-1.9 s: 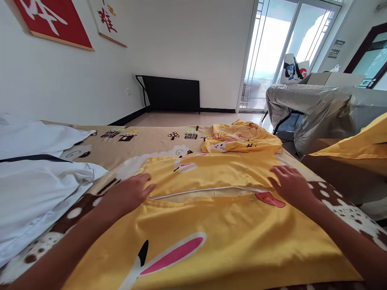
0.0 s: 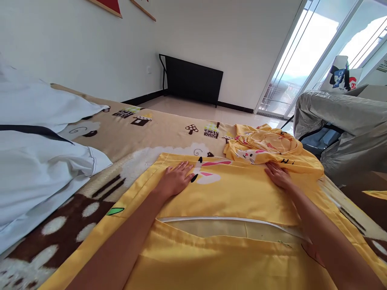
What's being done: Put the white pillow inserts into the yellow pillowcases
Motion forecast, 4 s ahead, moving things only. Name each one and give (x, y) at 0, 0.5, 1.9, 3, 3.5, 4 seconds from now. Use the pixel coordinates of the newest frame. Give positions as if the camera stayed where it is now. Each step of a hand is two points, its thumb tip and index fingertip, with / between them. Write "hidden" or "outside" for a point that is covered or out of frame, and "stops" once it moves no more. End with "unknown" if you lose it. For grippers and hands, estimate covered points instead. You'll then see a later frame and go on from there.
yellow rabbit-print pillowcase with zipper: (215, 238) (214, 235) (230, 228) (235, 238) (238, 247) (250, 252)
left hand: (192, 174)/(193, 165) (193, 173)/(193, 164) (178, 168)/(176, 159) (152, 195)/(159, 182) outside unknown
right hand: (265, 168)/(264, 162) (231, 155)/(236, 152) (292, 167)/(294, 161) (328, 214)/(323, 202) (303, 288)/(289, 253) (284, 281)/(274, 259)

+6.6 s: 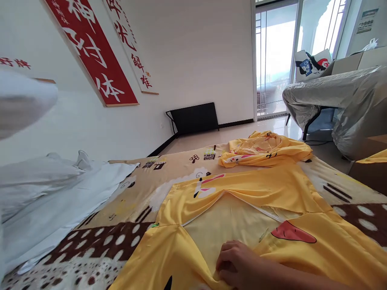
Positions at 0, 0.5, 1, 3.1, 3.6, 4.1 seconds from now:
yellow rabbit-print pillowcase with zipper: (236, 230) (221, 243) stops
white pillow insert with dark stripe: hidden hidden outside (175, 194) (197, 192) (108, 222)
right hand: (224, 279)/(216, 277) (97, 136)/(166, 66) (263, 10)/(261, 14) (235, 134)/(236, 135) (277, 158)/(275, 163) (222, 172)/(192, 166)

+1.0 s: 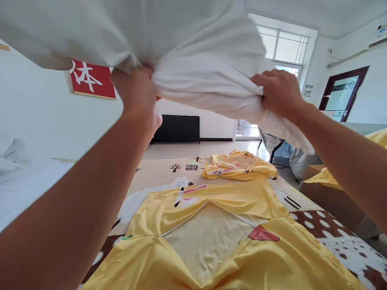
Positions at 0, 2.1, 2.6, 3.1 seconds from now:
white pillow insert with dark stripe: (175, 48) (193, 190) (211, 188) (184, 193)
right hand: (261, 86)/(258, 84) (232, 148)/(232, 149) (256, 172)/(254, 176) (218, 177)/(194, 169)

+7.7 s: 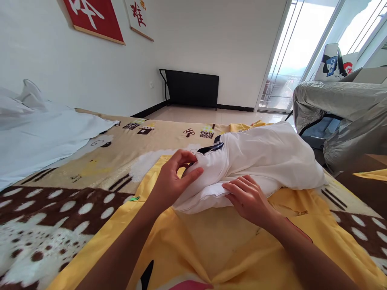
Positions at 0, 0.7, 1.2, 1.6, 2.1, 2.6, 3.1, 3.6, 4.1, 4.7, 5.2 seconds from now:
white pillow insert with dark stripe: (251, 164) (248, 163) (257, 162) (259, 162) (261, 161) (261, 162) (249, 160) (245, 160) (243, 160) (266, 160) (330, 148)
left hand: (202, 169)/(195, 161) (188, 160)/(182, 161) (203, 180)/(203, 184) (208, 186)/(214, 176) (215, 191)/(225, 181) (217, 186)/(219, 183) (188, 165)/(180, 168) (177, 162)/(171, 166) (191, 172)/(187, 173) (184, 176)/(188, 166) (183, 175)/(189, 176)
right hand: (228, 193)/(223, 191) (228, 194)/(223, 195) (234, 189)/(226, 192) (236, 187)/(230, 189) (239, 183)/(232, 184) (233, 185)/(230, 182) (243, 185)/(229, 170) (225, 155)/(214, 139) (213, 157)/(204, 151) (252, 135)/(249, 140) unknown

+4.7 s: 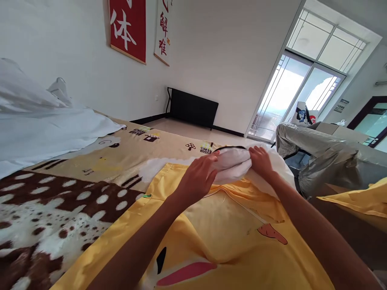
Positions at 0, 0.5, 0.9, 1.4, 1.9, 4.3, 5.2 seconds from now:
yellow rabbit-print pillowcase with zipper: (221, 230) (221, 230) (221, 230) (221, 230) (201, 262) (211, 253) (220, 256)
white pillow insert with dark stripe: (260, 171) (297, 165) (326, 161) (268, 215) (274, 221) (290, 225) (299, 231)
left hand: (214, 172)/(218, 166) (213, 172)/(215, 173) (211, 175)/(212, 178) (196, 177)/(201, 177) (205, 201)/(206, 196) (175, 203)/(180, 199) (213, 172)/(209, 178)

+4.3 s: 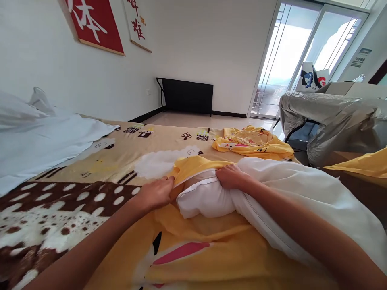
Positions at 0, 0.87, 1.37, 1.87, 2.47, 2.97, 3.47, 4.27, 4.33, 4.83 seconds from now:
yellow rabbit-print pillowcase with zipper: (200, 235) (185, 250) (197, 232) (195, 225) (180, 212) (190, 206) (190, 203) (192, 194) (187, 191) (196, 193)
white pillow insert with dark stripe: (281, 201) (289, 207) (295, 211) (289, 208) (282, 205) (287, 206) (283, 209) (294, 227) stops
left hand: (163, 193)/(170, 189) (189, 158)/(189, 165) (219, 144)/(219, 154) (192, 171)/(193, 175) (200, 162)/(197, 167) (162, 173)/(155, 182) unknown

